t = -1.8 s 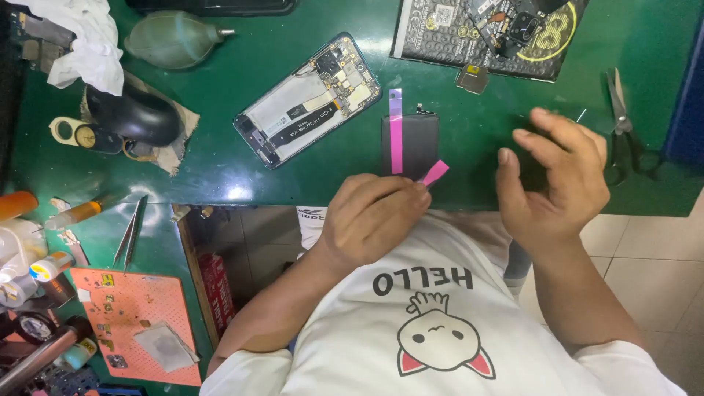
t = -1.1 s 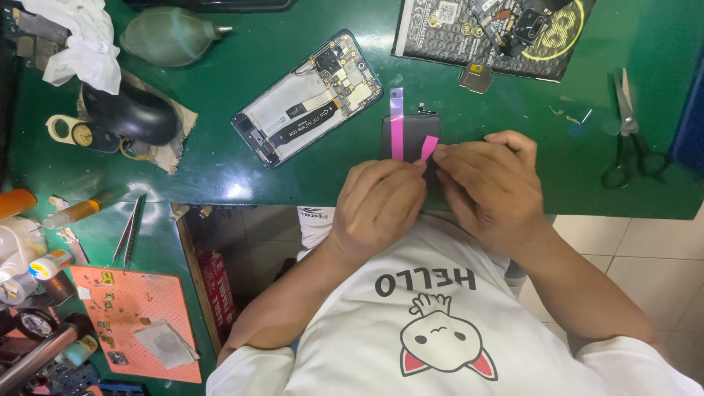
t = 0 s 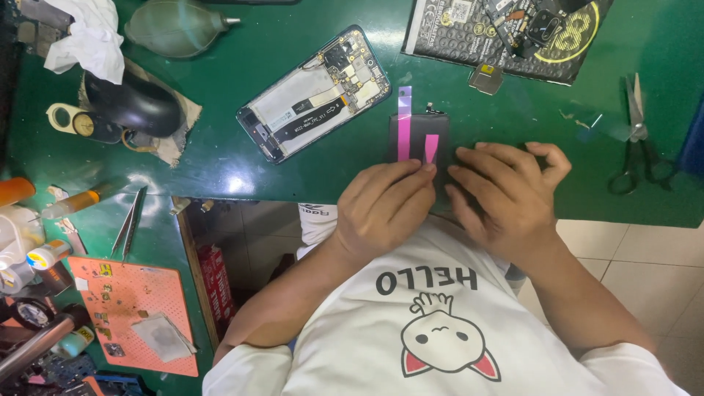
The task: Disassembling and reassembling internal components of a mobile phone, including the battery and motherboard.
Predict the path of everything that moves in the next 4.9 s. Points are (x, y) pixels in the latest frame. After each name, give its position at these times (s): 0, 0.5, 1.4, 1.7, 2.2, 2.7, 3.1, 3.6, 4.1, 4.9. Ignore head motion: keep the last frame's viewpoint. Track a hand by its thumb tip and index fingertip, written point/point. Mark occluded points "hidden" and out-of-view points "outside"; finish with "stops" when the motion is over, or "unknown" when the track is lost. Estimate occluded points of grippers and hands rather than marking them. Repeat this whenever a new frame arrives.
short pink adhesive strip: (431, 148) (421, 161) (426, 147) (426, 147) (426, 148) (425, 147) (425, 146) (421, 150) (419, 151) (423, 156)
left hand: (439, 183)/(438, 185) (427, 207)/(423, 206) (430, 188)/(422, 193) (428, 190)/(421, 192) (429, 188)/(421, 192) (428, 187)/(420, 192) (429, 184)/(421, 189) (425, 184)/(420, 188) (418, 192)/(416, 192) (416, 206)/(398, 195)
right hand: (450, 179)/(452, 169) (421, 192)/(427, 186) (429, 182)/(435, 181) (430, 183)/(433, 181) (431, 183)/(434, 181) (428, 182)/(433, 180) (430, 182)/(432, 177) (446, 172)/(428, 143) (447, 176)/(428, 148) (442, 211)/(412, 191)

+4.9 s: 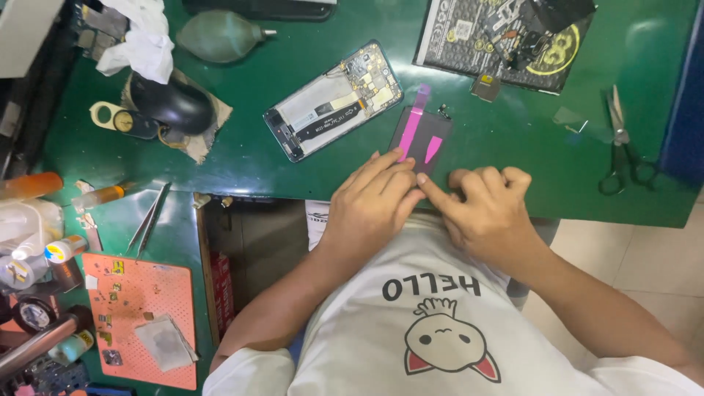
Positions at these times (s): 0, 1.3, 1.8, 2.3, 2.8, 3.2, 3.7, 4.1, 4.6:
black phone battery: (419, 143) (546, 7) (522, 16) (521, 37) (523, 21) (516, 27) (508, 22) (484, 12) outside
short pink adhesive strip: (433, 148) outside (544, 17) (528, 52) (548, 17) (537, 27) (535, 20) outside outside
long pink adhesive liner strip: (411, 128) outside outside (491, 5) outside (488, 0) outside outside outside
left hand: (429, 189)/(412, 182) (536, 31)/(541, 24) outside/(509, 44) (524, 11)/(488, 72) (509, 22)/outside (511, 5)/(486, 67) outside/(481, 51) outside (497, 8)/outside
right hand: (451, 198)/(423, 181) outside/(566, 15) (548, 11)/(534, 26) (559, 24)/(536, 63) (545, 40)/(531, 9) (536, 34)/(522, 36) (528, 37)/(514, 18) (508, 43)/(533, 21) (540, 60)/(583, 61)

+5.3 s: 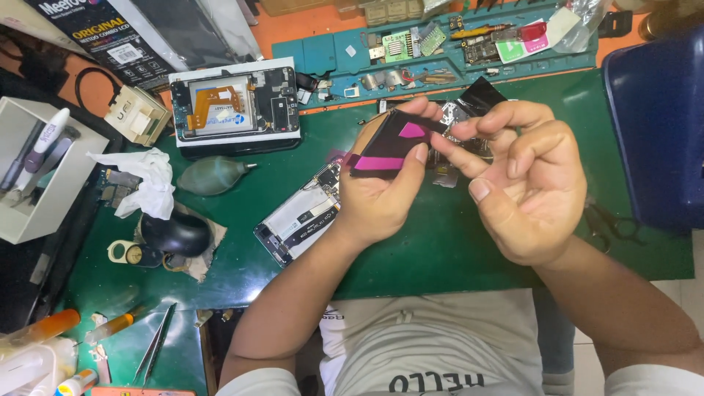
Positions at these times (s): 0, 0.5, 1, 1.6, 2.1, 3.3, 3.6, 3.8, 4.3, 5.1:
black phone battery: (394, 144) (396, 141) (403, 139) (411, 159) (425, 177) (431, 165) (411, 155) (411, 156) (440, 168) (426, 176)
short pink adhesive strip: (412, 131) (415, 128) (426, 136) (563, 119) hidden hidden hidden hidden hidden hidden
long pink adhesive liner strip: (376, 163) (376, 155) (383, 150) (386, 149) (409, 169) (455, 181) (454, 182) (450, 184) (461, 178) (436, 190)
left hand: (421, 147)/(419, 105) (426, 149)/(420, 101) (434, 158)/(437, 112) (401, 156)/(433, 103) (383, 135)/(436, 140) (433, 186)/(423, 148) (454, 224)/(393, 152) (452, 228)/(389, 157) (420, 184)/(422, 150) (437, 228)/(399, 157)
right hand: (481, 182)/(514, 169) (478, 163)/(512, 152) (445, 160)/(446, 151) (605, 118)/(601, 117) (508, 146)/(515, 134) (452, 182)/(463, 183) (448, 178)/(467, 184) (445, 184)/(461, 184) (457, 176)/(470, 168) (445, 194)/(443, 185)

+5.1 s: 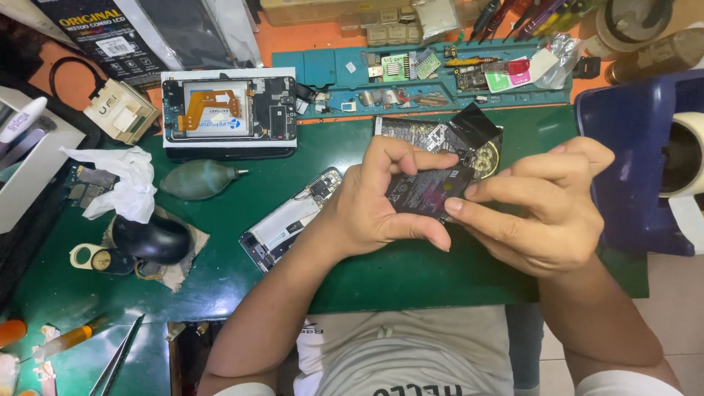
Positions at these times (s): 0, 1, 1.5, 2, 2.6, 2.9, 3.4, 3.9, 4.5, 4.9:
black phone battery: (431, 191) (421, 200) (415, 198) (434, 197) (430, 209) (423, 191) (381, 153) (385, 145) (500, 102) (543, 141)
opened blue smartphone: (294, 220) (294, 220) (294, 220) (294, 220) (294, 220) (294, 220) (294, 220) (294, 220) (308, 222) (308, 220)
long pink adhesive liner strip: (442, 206) (465, 229) (463, 225) (431, 195) (423, 202) (415, 186) (400, 233) (408, 253) stops
left hand: (439, 242)/(404, 172) (439, 274)/(402, 190) (443, 269)/(394, 195) (418, 178)/(435, 176) (427, 177)/(445, 195) (402, 154)/(420, 175) (329, 123)/(411, 114) (386, 142)/(374, 127) (322, 250)/(296, 198) (321, 274)/(289, 207)
right hand: (450, 210)/(448, 201) (454, 214)/(471, 224) (451, 210)/(463, 230) (455, 186)/(459, 180) (469, 182)/(468, 181) (436, 206)/(440, 204) (420, 267)/(424, 267) (425, 208)/(449, 186) (524, 128)/(541, 115) (549, 157)/(558, 136)

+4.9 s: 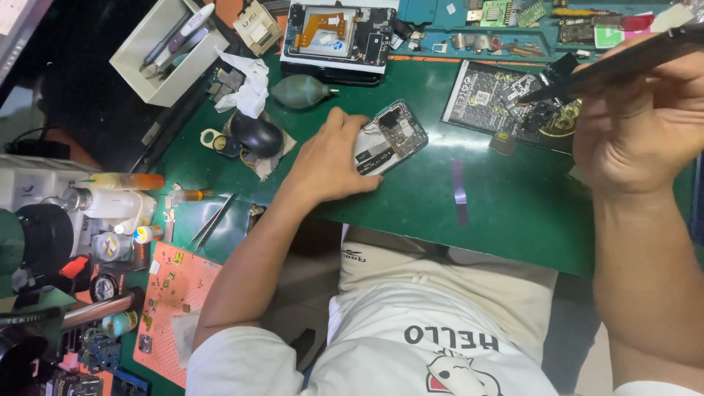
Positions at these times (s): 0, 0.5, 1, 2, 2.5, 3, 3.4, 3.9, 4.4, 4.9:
black phone battery: (621, 66) (639, 56) (635, 66) (469, 173) (451, 186) (452, 186) (448, 185) (446, 185) (442, 184) (441, 188)
opened blue smartphone: (377, 144) (399, 113) (405, 118) (427, 155) (433, 164) stops
left hand: (378, 182)/(365, 121) (383, 145)/(384, 99) (414, 155)/(394, 100) (451, 224)/(419, 143) (450, 230)/(421, 147) (454, 227)/(424, 151) (456, 227)/(426, 152) (456, 226)/(425, 155) (454, 219)/(424, 151) (437, 195)/(426, 152)
right hand: (623, 82)/(641, 62) (635, 79)/(652, 56) (618, 82)/(635, 65) (486, 193)/(497, 186) (472, 206)/(478, 196) (472, 204)/(482, 197) stops

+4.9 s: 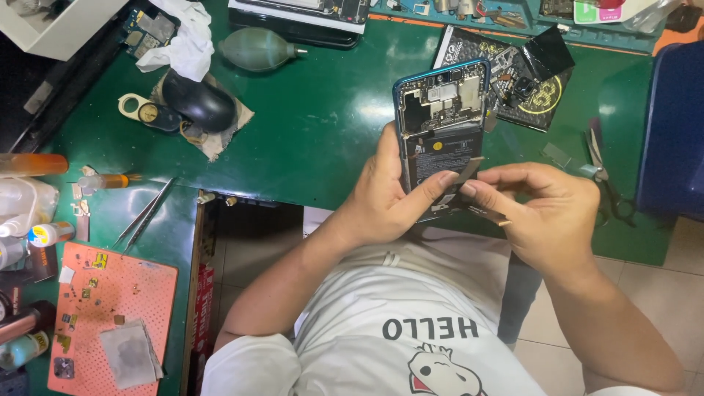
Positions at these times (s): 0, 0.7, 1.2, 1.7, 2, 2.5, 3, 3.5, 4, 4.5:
opened blue smartphone: (441, 141) (444, 144) (445, 144) (443, 145) (442, 145) (443, 145) (445, 145) (447, 147) (449, 151) (453, 156)
left hand: (447, 176)/(430, 127) (448, 174)/(432, 126) (448, 173)/(435, 128) (448, 172)/(436, 125) (448, 171)/(432, 126) (440, 168)/(434, 126) (444, 168)/(437, 128) (447, 169)/(439, 129) (447, 173)/(441, 132) (445, 174)/(443, 140)
right hand: (467, 182)/(481, 177) (471, 184)/(484, 178) (472, 184)/(484, 179) (473, 183)/(486, 178) (474, 183)/(487, 178) (473, 184)/(486, 179) (474, 184)/(487, 179) (476, 185)/(490, 180) (487, 185)/(492, 166) (482, 184)/(488, 174)

